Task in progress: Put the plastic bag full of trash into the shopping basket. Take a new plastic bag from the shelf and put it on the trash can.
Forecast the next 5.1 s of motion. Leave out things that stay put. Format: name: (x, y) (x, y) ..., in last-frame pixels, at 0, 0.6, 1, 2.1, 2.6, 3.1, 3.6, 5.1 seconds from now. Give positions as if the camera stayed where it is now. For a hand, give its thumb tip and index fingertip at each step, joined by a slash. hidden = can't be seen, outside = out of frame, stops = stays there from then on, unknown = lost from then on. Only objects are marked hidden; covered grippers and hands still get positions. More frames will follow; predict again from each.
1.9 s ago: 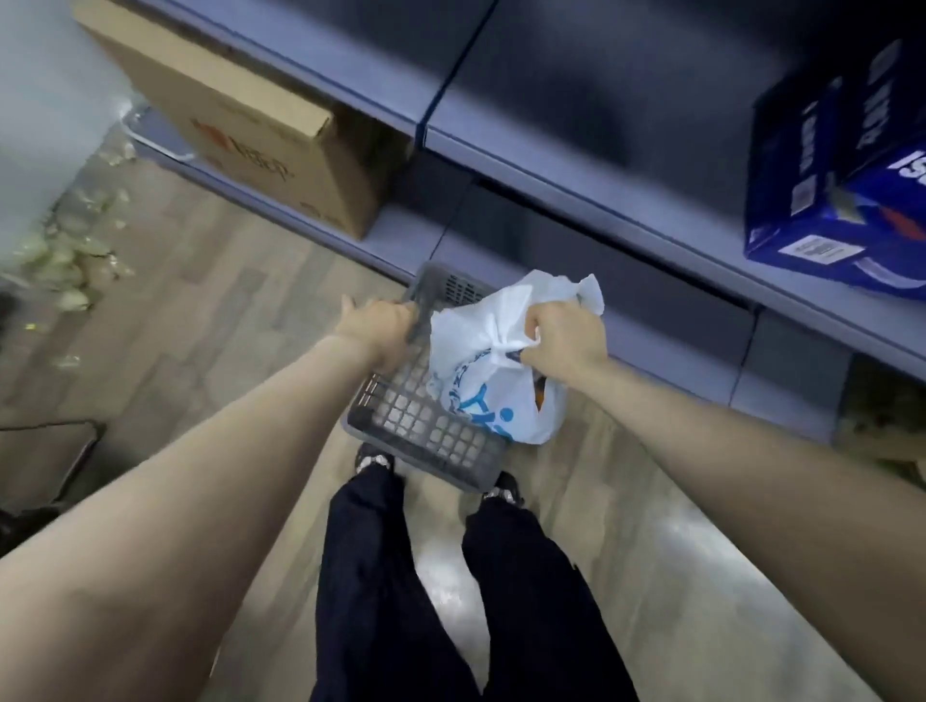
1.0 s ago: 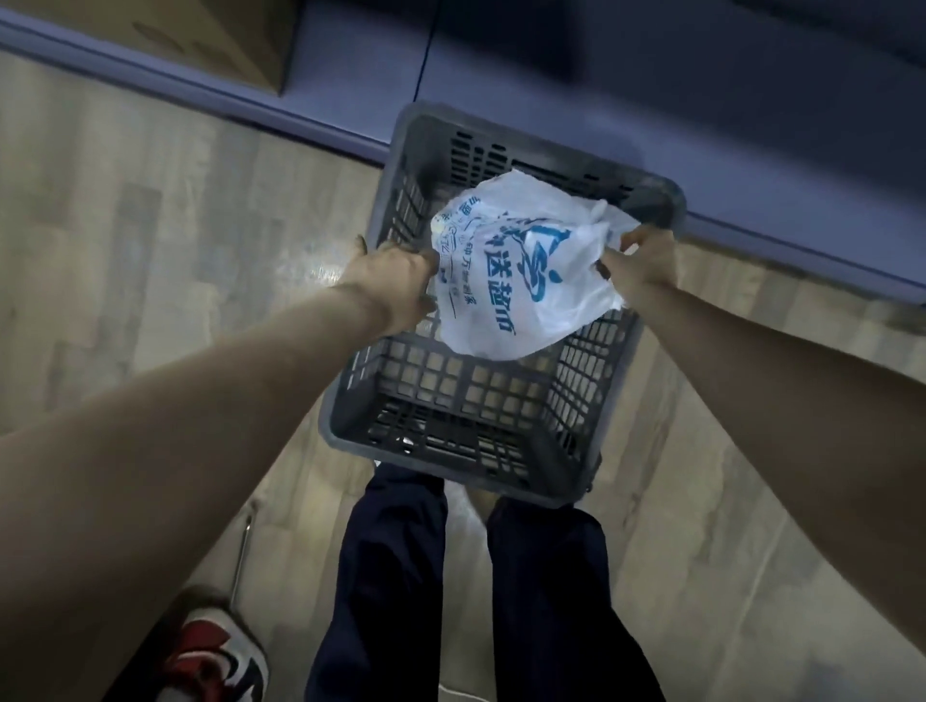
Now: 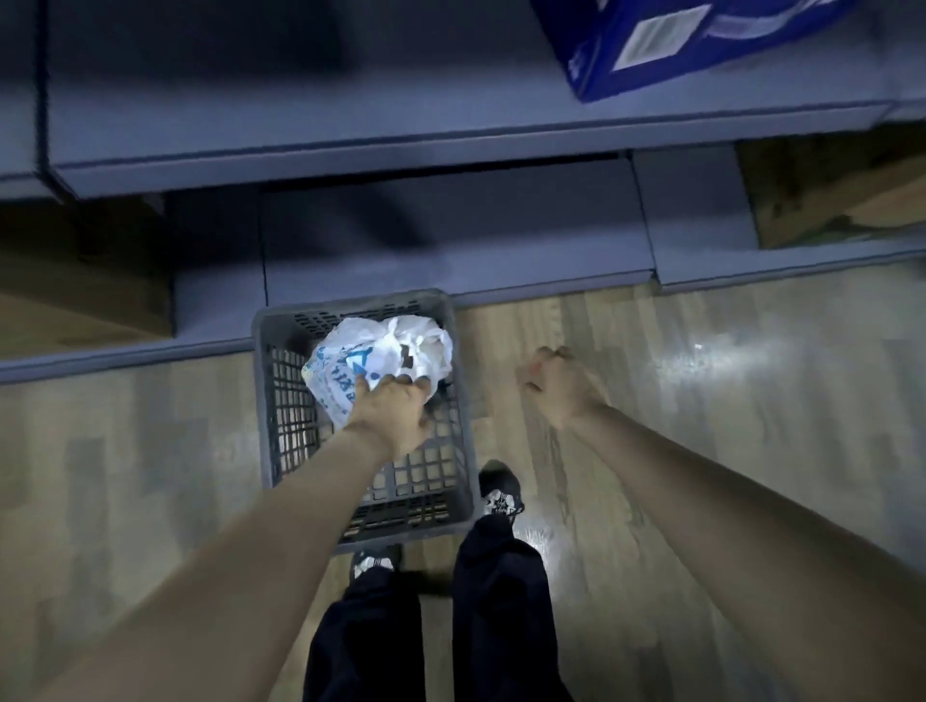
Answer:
left hand: (430, 416)/(421, 388) outside outside outside outside outside outside outside
right hand: (527, 380)/(535, 366) outside outside outside outside outside outside outside

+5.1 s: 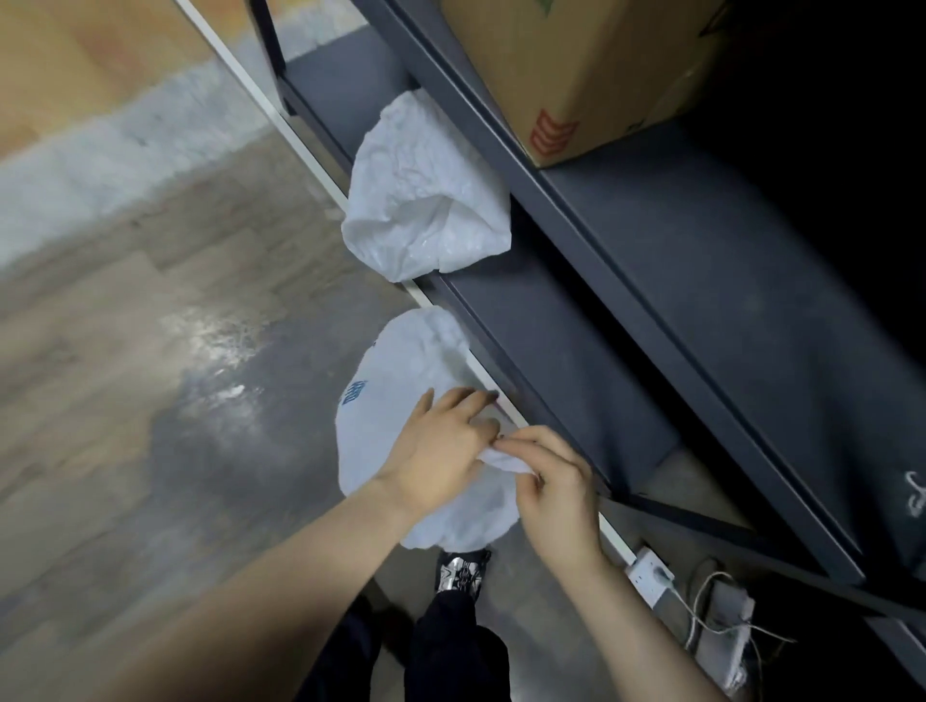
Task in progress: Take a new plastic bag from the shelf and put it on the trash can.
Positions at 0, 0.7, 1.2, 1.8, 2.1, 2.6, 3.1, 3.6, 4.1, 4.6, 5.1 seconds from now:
empty white plastic bag with blue print: (412, 412) outside hidden hidden hidden hidden hidden hidden hidden hidden hidden
left hand: (479, 450)/(493, 431) outside unknown
right hand: (536, 477)/(496, 444) (483, 640)/(480, 464) unknown

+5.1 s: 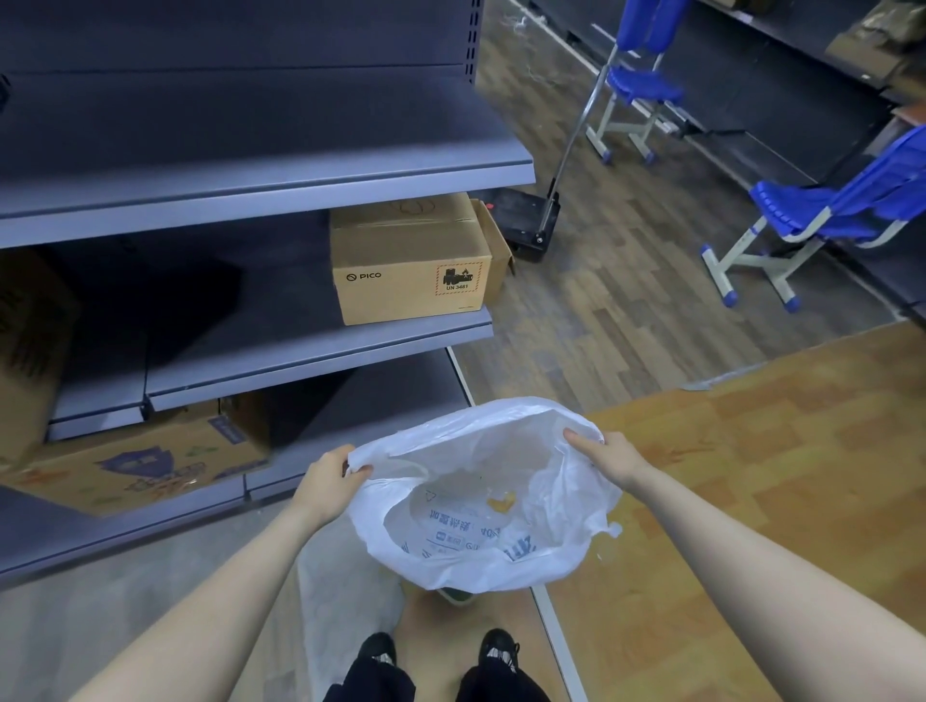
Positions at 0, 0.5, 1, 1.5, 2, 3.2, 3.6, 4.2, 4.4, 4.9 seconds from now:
empty white plastic bag with blue print: (482, 496) (484, 500) (485, 502) (487, 513) (483, 512) (452, 528) (433, 533) (444, 543) (445, 554) (443, 565)
left hand: (366, 465)/(357, 478) (365, 473)/(360, 482) (376, 480)/(369, 488) (397, 510)/(402, 507) (455, 566)/(454, 549) (424, 540)/(416, 536) (411, 533)/(407, 535) (441, 535)/(427, 528) (456, 566)/(444, 530) (447, 562)/(439, 548)
right hand: (560, 435)/(584, 459) (561, 436)/(574, 457) (551, 464)/(560, 464) (558, 475)/(554, 482) (486, 539)/(478, 541) (513, 570)/(519, 501) (459, 547)/(447, 520) (466, 534)/(464, 516) (452, 564)/(460, 525) (466, 579)/(447, 558)

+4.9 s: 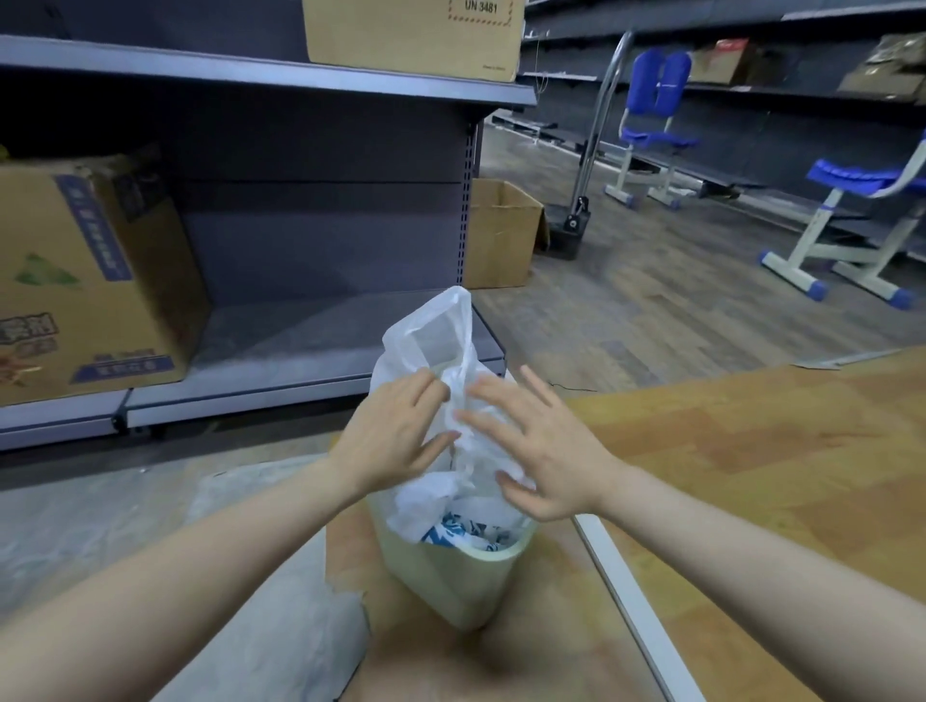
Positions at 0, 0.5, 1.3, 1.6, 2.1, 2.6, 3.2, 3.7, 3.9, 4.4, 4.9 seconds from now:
empty white plastic bag with blue print: (449, 434) (463, 436) (473, 432) (493, 439) (475, 453) (452, 457) (457, 455) (457, 460) (461, 470) (444, 470) (446, 481)
left hand: (458, 430)/(441, 402) (358, 458)/(357, 472) (427, 458)/(414, 439) (414, 455)/(418, 435) (408, 443)/(371, 465) (360, 547)/(392, 448) (362, 542)/(359, 553) (346, 389)/(330, 460) (338, 483)/(285, 497) (301, 405)/(293, 431) (414, 520)/(419, 439)
right hand: (502, 470)/(457, 407) (607, 449)/(567, 422) (511, 485)/(520, 487) (566, 512)/(543, 526) (521, 486)/(517, 473) (529, 464)/(542, 393) (557, 448)/(577, 392) (546, 531)/(544, 544) (569, 549)/(562, 555) (541, 495)/(552, 504) (521, 608)/(467, 563)

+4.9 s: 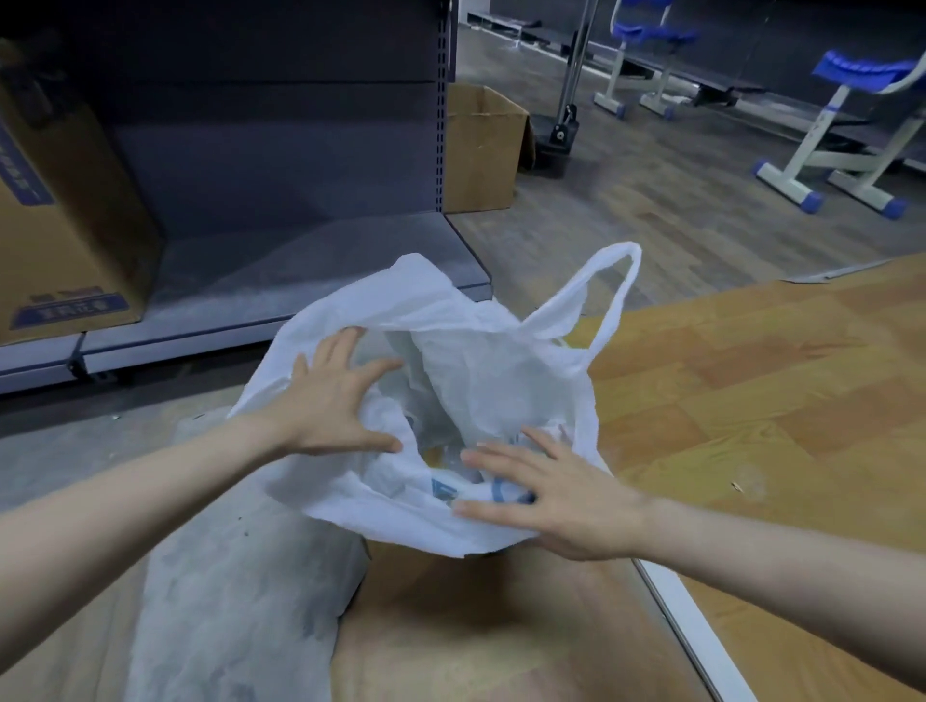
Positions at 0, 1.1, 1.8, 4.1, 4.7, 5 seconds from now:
empty white plastic bag with blue print: (434, 408) (441, 411) (453, 407) (466, 386) (472, 383) (464, 387)
light green trash can: (450, 503) (450, 503) (450, 503) (356, 439) (404, 467) (413, 473)
left hand: (402, 449)/(403, 367) (436, 338)/(408, 337) (453, 492)/(443, 489) (405, 365)/(386, 365) (411, 366)/(387, 364) (402, 365)/(380, 367)
right hand: (517, 526)/(460, 488) (534, 370)/(529, 376) (553, 438)/(545, 456) (439, 394)/(456, 387) (471, 324)/(465, 303) (467, 311)/(479, 274)

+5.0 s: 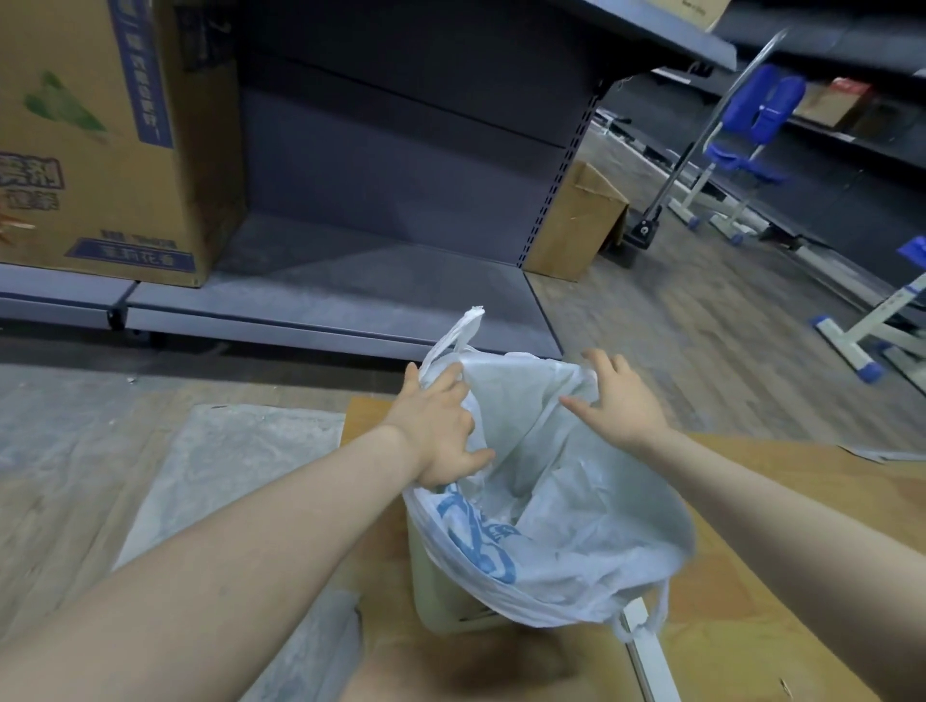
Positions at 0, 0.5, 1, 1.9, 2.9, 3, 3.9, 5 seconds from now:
empty white plastic bag with blue print: (543, 489) (544, 460) (572, 452) (571, 441) (545, 439) (547, 439) (550, 443) (553, 435)
light green trash can: (470, 586) (508, 569) (524, 559) stops
left hand: (491, 447)/(456, 434) (539, 524)/(511, 502) (545, 515)/(506, 490) (547, 522)/(546, 402) (520, 382)/(488, 330) (507, 392)/(476, 332) (489, 374)/(449, 359) (519, 518)/(473, 492)
right hand: (564, 400)/(583, 363) (649, 488)/(645, 408) (588, 552)/(592, 525) (624, 514)/(628, 521) (627, 521)/(622, 523) (628, 521)/(620, 519) (616, 538)/(607, 472) (619, 549)/(625, 493)

